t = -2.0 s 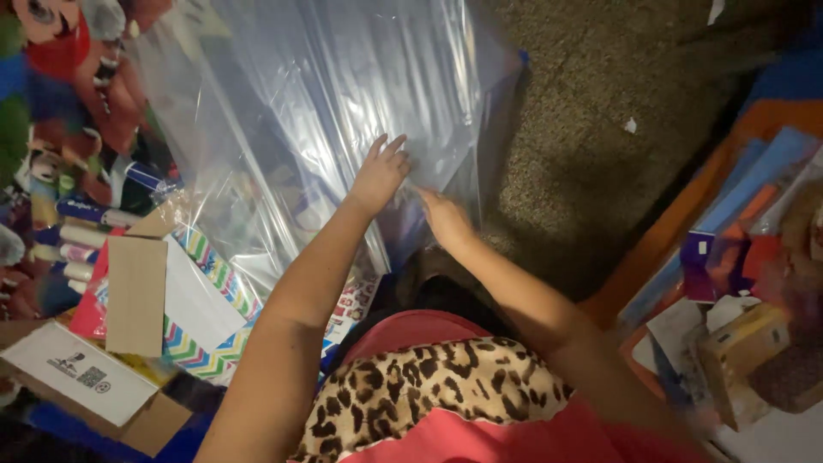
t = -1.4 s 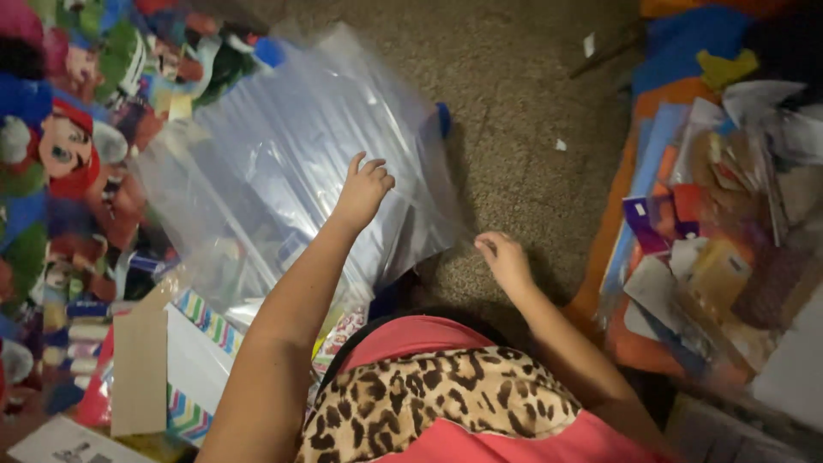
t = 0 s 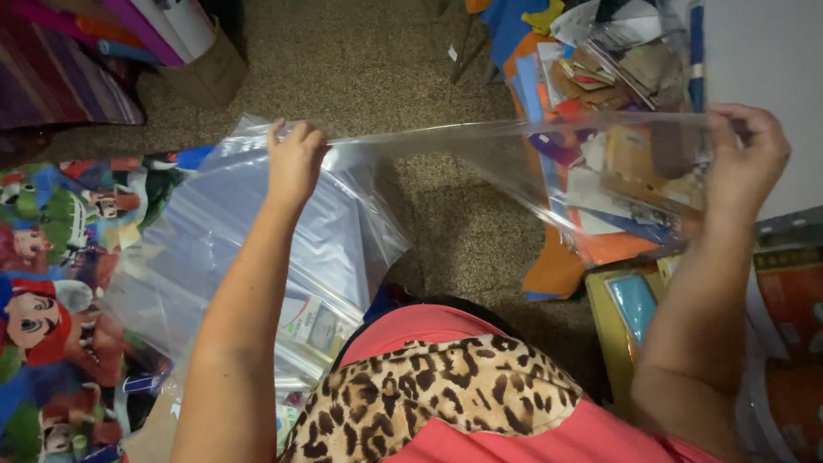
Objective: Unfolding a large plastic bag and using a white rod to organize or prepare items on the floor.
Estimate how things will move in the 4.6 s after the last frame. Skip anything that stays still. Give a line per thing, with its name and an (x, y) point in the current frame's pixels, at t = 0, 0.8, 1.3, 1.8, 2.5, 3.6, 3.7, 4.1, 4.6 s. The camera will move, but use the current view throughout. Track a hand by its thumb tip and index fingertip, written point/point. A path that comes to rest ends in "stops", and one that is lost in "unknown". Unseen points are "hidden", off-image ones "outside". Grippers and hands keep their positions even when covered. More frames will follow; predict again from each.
clear plastic sheet: (469, 161) (513, 182) (523, 207) (522, 210) (506, 224) (500, 236) (500, 236) (492, 224) (503, 217)
left hand: (329, 147)/(326, 142) (311, 150)/(302, 148) (320, 163)/(316, 162) (314, 187)/(324, 183) (310, 208)/(311, 207) (323, 221)/(319, 204) (322, 220)/(320, 204) (318, 211)/(310, 196) (322, 204)/(317, 191)
right hand: (714, 116)/(718, 107) (756, 137)/(750, 140) (740, 151)/(731, 150) (727, 157)/(730, 150) (697, 191)/(704, 185) (693, 210)/(685, 205) (693, 207)/(681, 203) (679, 207)/(681, 198) (687, 201)/(693, 190)

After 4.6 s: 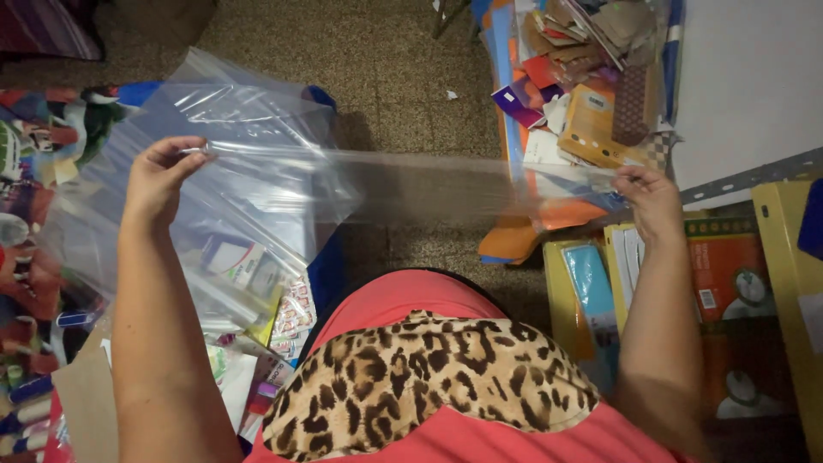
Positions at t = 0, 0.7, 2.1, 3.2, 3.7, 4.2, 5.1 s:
clear plastic sheet: (411, 184) (419, 184) (414, 197) (413, 194) (413, 196) (415, 192) (423, 211)
left hand: (204, 156)/(199, 141) (220, 166)/(216, 150) (218, 168)/(215, 169) (218, 166)/(219, 155) (230, 183)/(233, 164) (223, 166)/(229, 157) (345, 203)/(346, 192)
right hand: (614, 180)/(622, 169) (615, 178)/(621, 167) (602, 180)/(602, 177) (600, 179)/(612, 168) (599, 183)/(599, 176) (598, 186)/(597, 177) (570, 195)/(567, 186)

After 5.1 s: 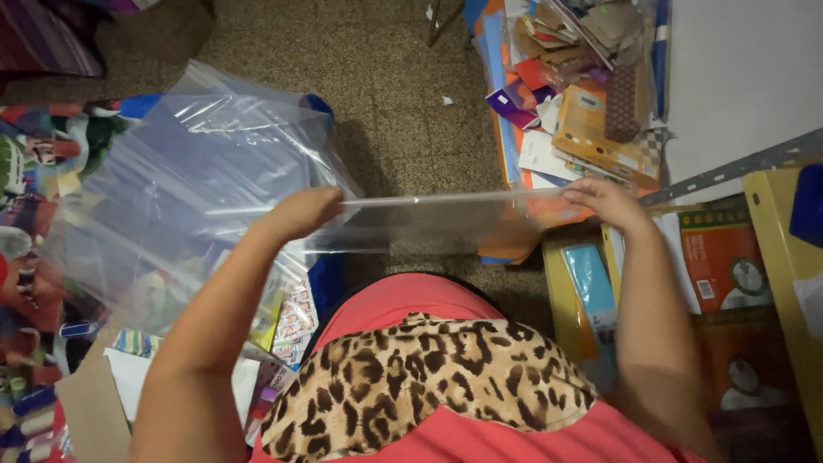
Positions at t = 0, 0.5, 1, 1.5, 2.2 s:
left hand: (342, 211)/(342, 200) (391, 214)/(387, 211) (405, 229)/(395, 212) (415, 231)/(407, 223) (417, 220)/(411, 205)
right hand: (563, 197)/(560, 188) (507, 215)/(513, 203) (445, 235)/(460, 213) (429, 231)/(440, 210) (431, 230)/(434, 215)

